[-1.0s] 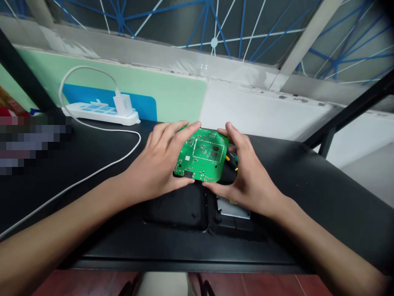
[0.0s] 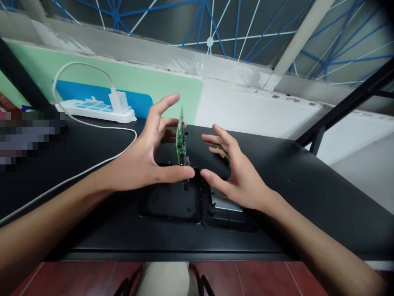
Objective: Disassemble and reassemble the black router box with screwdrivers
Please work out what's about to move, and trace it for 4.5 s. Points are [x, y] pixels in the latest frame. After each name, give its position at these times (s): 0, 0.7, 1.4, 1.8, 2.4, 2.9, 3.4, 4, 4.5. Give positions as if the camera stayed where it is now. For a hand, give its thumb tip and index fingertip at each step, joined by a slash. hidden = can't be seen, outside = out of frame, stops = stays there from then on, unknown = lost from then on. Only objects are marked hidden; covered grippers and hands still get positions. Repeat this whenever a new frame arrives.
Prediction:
green circuit board: [182, 144] [184, 151] [178, 164] [174, 172] [173, 178] [173, 180] [172, 183] [171, 188] [172, 190]
left hand: [194, 173]/[183, 96] [199, 181]/[190, 113] [152, 178]/[152, 131] [150, 230]/[162, 142] [151, 222]/[159, 142] [150, 219]/[161, 145] [152, 219]/[165, 154] [152, 223]/[166, 167] [151, 224]/[168, 173]
right hand: [202, 176]/[211, 123] [198, 187]/[206, 127] [200, 185]/[208, 131] [201, 195]/[203, 134] [200, 198]/[202, 135] [199, 200]/[200, 135] [198, 205]/[197, 140] [195, 193]/[193, 147] [198, 185]/[196, 140]

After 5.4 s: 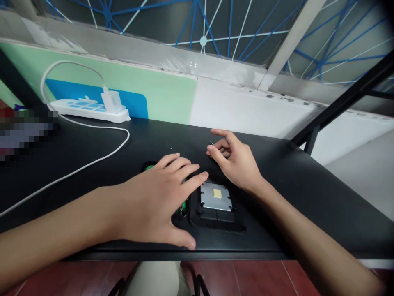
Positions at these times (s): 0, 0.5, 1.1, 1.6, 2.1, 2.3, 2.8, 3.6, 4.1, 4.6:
black router cover with label and metal plate: [215, 200] [217, 196] [182, 158] [177, 160] [181, 160] [182, 159] [182, 165] [171, 168] [174, 163] [174, 163]
left hand: [195, 248]/[207, 179] [199, 224]/[219, 160] [166, 189]/[177, 120] [162, 193]/[170, 123] [167, 189]/[174, 129] [166, 185]/[174, 126] [179, 190]/[198, 137] [179, 212]/[171, 134] [173, 207]/[162, 126] [161, 197]/[166, 122]
right hand: [209, 147]/[209, 133] [229, 132]/[216, 129] [205, 172]/[207, 127] [193, 201]/[203, 121] [190, 196]/[210, 116] [190, 196]/[211, 115] [184, 203]/[209, 131] [174, 229]/[194, 123] [177, 210]/[194, 126] [178, 195]/[194, 125]

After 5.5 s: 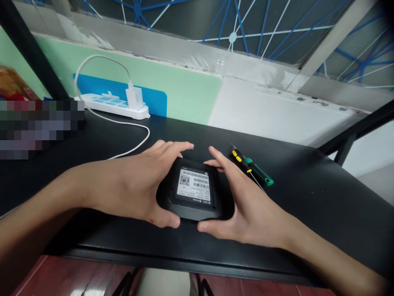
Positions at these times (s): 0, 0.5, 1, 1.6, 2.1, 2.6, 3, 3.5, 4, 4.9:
black router cover with label and metal plate: [195, 188] [192, 190] [191, 189] [193, 190] [192, 191] [191, 192] [199, 202] stops
black and yellow screwdriver: [247, 169] [247, 169] [247, 169] [247, 169] [247, 169] [247, 169] [247, 169] [260, 159] [293, 136] [272, 146]
small silver screw: hidden hidden hidden hidden hidden hidden [213, 169] [213, 169] [213, 169] [216, 180]
left hand: [172, 221]/[194, 148] [172, 227]/[192, 152] [181, 230]/[197, 157] [176, 225]/[198, 160] [178, 228]/[194, 171] [176, 237]/[192, 173] [176, 232]/[194, 169] [195, 164]/[192, 165] [189, 148]/[184, 157] [191, 156]/[188, 163]
right hand: [200, 229]/[210, 147] [198, 231]/[207, 149] [198, 237]/[206, 150] [196, 234]/[203, 151] [198, 235]/[201, 156] [196, 230]/[198, 161] [234, 153]/[240, 142] [237, 154]/[240, 151] [274, 135]/[280, 112] [284, 133]/[286, 114]

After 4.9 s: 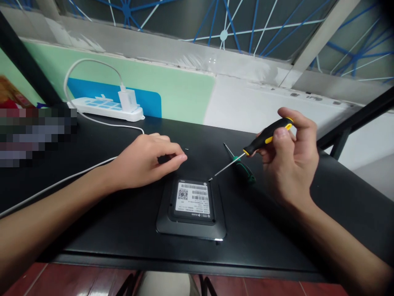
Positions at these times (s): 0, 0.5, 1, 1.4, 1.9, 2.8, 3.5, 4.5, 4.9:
black and yellow screwdriver: [255, 146] [254, 147] [248, 149] [256, 146] [224, 148] [242, 143] [237, 165] [240, 153] [213, 154]
small silver screw: [187, 149] [187, 149] [187, 149] [187, 149] [187, 149] [200, 161] [219, 220] hidden hidden
left hand: [184, 157]/[181, 164] [184, 159]/[181, 166] [184, 160]/[181, 167] [185, 159]/[181, 166] [182, 154]/[178, 160] [179, 151]/[175, 156] stops
right hand: [274, 130]/[276, 111] [274, 131]/[276, 111] [246, 146]/[271, 114] [258, 139]/[286, 112] [228, 152]/[250, 141] [254, 134]/[269, 126] [249, 140]/[237, 130] [256, 137]/[260, 120] [227, 152]/[238, 140]

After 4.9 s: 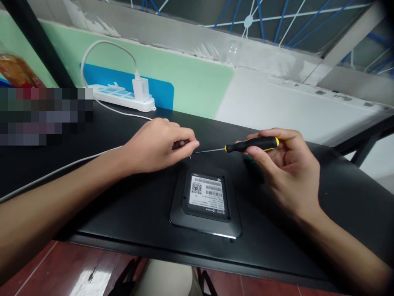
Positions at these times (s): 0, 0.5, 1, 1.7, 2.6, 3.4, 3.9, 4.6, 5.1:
black and yellow screwdriver: [238, 147] [236, 149] [238, 159] [238, 160] [228, 165] [268, 145] [272, 146] [270, 146] [268, 146]
small silver screw: [190, 157] [190, 155] [187, 198] [186, 195] hidden hidden hidden hidden hidden
left hand: [195, 144]/[189, 150] [194, 143]/[188, 148] [191, 140]/[185, 146] [192, 141]/[186, 147] [198, 181]/[207, 161] [200, 180]/[205, 166] [194, 190]/[206, 169] [195, 186]/[205, 169] [196, 184]/[206, 169]
right hand: [247, 148]/[261, 136] [248, 150]/[258, 137] [251, 148]/[250, 130] [254, 151]/[255, 130] [240, 154]/[238, 141] [281, 126]/[286, 118] [290, 128]/[301, 112] [289, 135]/[308, 102] [280, 135]/[294, 108]

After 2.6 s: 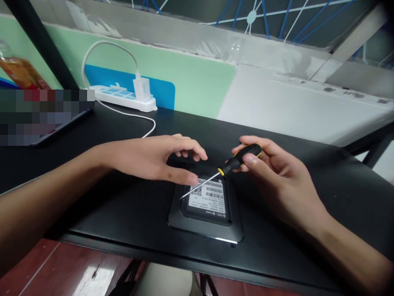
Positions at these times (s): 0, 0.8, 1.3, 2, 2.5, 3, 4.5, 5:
black and yellow screwdriver: [230, 166] [272, 145] [276, 147] [274, 146] [271, 146] [271, 146] [278, 168] [276, 174]
left hand: [198, 182]/[207, 162] [200, 181]/[206, 167] [193, 191]/[206, 170] [195, 187]/[206, 170] [196, 185]/[207, 170] [197, 185]/[205, 169] stops
right hand: [242, 155]/[240, 141] [286, 125]/[292, 117] [296, 127]/[307, 110] [294, 134]/[315, 99] [285, 134]/[300, 106] [295, 139]/[299, 108] [288, 130]/[268, 129] [292, 139]/[268, 136]

